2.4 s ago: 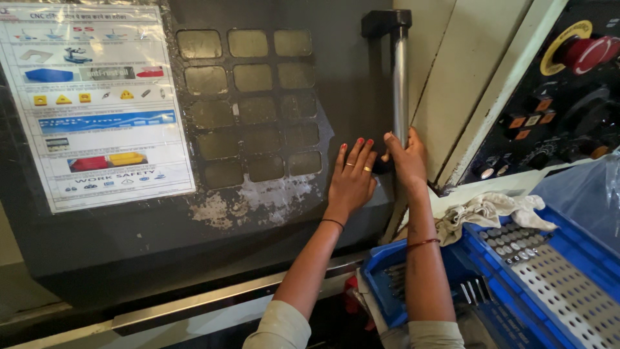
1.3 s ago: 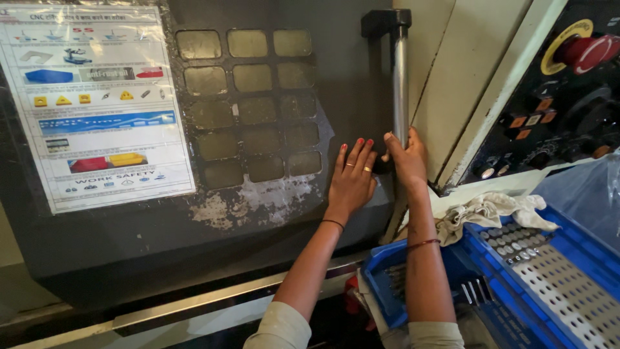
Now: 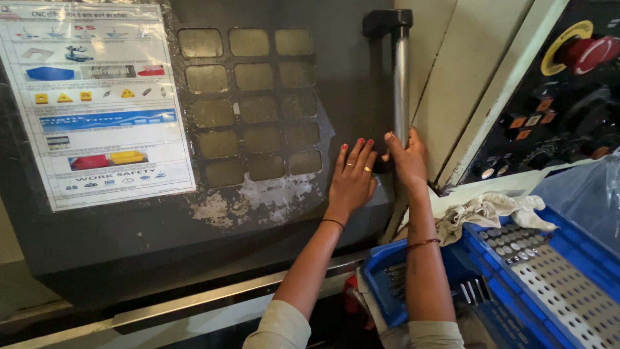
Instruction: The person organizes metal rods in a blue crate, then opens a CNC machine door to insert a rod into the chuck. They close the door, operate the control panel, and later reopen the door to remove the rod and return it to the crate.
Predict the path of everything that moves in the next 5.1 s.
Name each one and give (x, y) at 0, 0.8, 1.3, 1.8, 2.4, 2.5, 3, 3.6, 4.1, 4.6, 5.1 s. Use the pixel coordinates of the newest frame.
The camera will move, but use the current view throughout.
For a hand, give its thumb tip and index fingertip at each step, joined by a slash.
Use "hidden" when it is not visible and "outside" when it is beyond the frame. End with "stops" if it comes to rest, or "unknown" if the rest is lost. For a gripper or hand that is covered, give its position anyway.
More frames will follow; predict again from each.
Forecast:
dark grey sliding machine door: (224, 133) (224, 133) (224, 133) (224, 133) (224, 133) (224, 133) (224, 133) (224, 133) (224, 133) (252, 136) (186, 138)
left hand: (372, 177)/(373, 152) (372, 177)/(373, 151) (373, 177)/(374, 150) (373, 178)/(373, 151) (372, 180)/(373, 153) (372, 180)/(372, 153) (376, 177)/(377, 151) (380, 177)/(381, 152) (381, 179)/(382, 154) (396, 180)/(398, 155) (363, 178)/(356, 162)
right hand: (388, 135)/(392, 134) (388, 133)/(392, 133) (389, 133)/(393, 132) (388, 134)/(393, 134) (387, 135)/(391, 135) (387, 135)/(391, 135) (393, 132)/(397, 132) (396, 136)/(400, 136) (397, 137)/(400, 137) (404, 139)/(408, 140) (361, 142)/(369, 139)

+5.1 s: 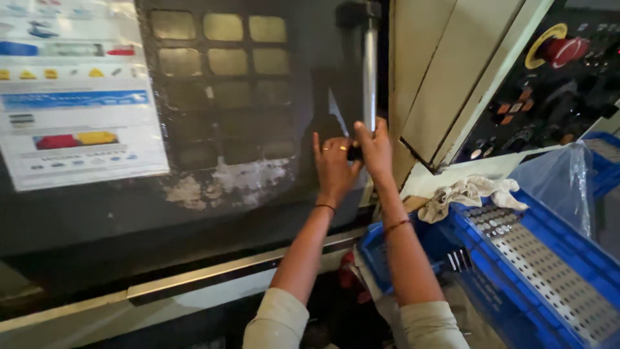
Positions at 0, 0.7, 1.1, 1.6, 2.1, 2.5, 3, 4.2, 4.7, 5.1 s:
dark grey sliding machine door: (198, 116) (111, 135) (45, 153) (26, 142) (78, 130) stops
shiny metal rod with cross clamp: hidden hidden (211, 135) (211, 135) (211, 135) (215, 132) (214, 134) (244, 159) (428, 293) (447, 331)
left hand: (360, 159)/(354, 144) (223, 174)/(208, 163) (115, 187)/(98, 178) (90, 204)/(46, 209) (206, 135)/(207, 133) (220, 117)/(216, 118) (215, 119)/(215, 123) (255, 162)/(250, 163) (415, 293)/(424, 307) outside
right hand: (358, 126)/(366, 123) (473, 146)/(479, 140) (470, 153)/(477, 150) (467, 159)/(475, 156) (468, 159)/(478, 155) (468, 156)/(477, 154) (467, 157)/(477, 156) (480, 167)/(484, 159) (486, 248)/(490, 247) outside/(466, 347)

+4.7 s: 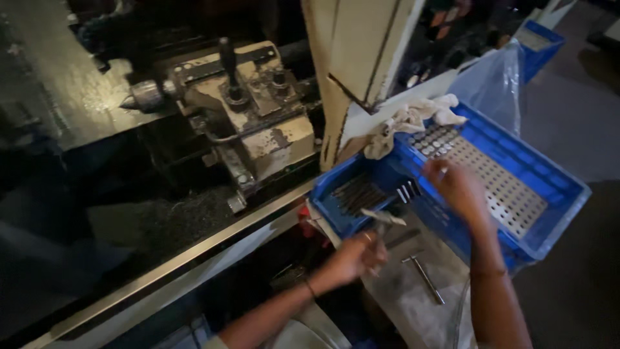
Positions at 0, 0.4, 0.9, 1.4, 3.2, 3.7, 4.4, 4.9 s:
shiny metal rod with cross clamp: (380, 233) (403, 254) (400, 253) (389, 253) hidden hidden hidden hidden
dark metal rod with cross clamp: (425, 278) (440, 298) (397, 213) (218, 164) (84, 114) (84, 116) (85, 110) (84, 109)
left hand: (369, 233)/(379, 243) (410, 276)/(404, 271) (405, 234)/(403, 221) (245, 170)/(239, 162) (112, 101)/(75, 105) (111, 104)/(71, 109) (103, 91)/(78, 96) (98, 89)/(76, 96)
right hand: (429, 173)/(433, 171) (431, 279)/(420, 261) (394, 209)/(393, 189) (394, 88)/(406, 79) unknown

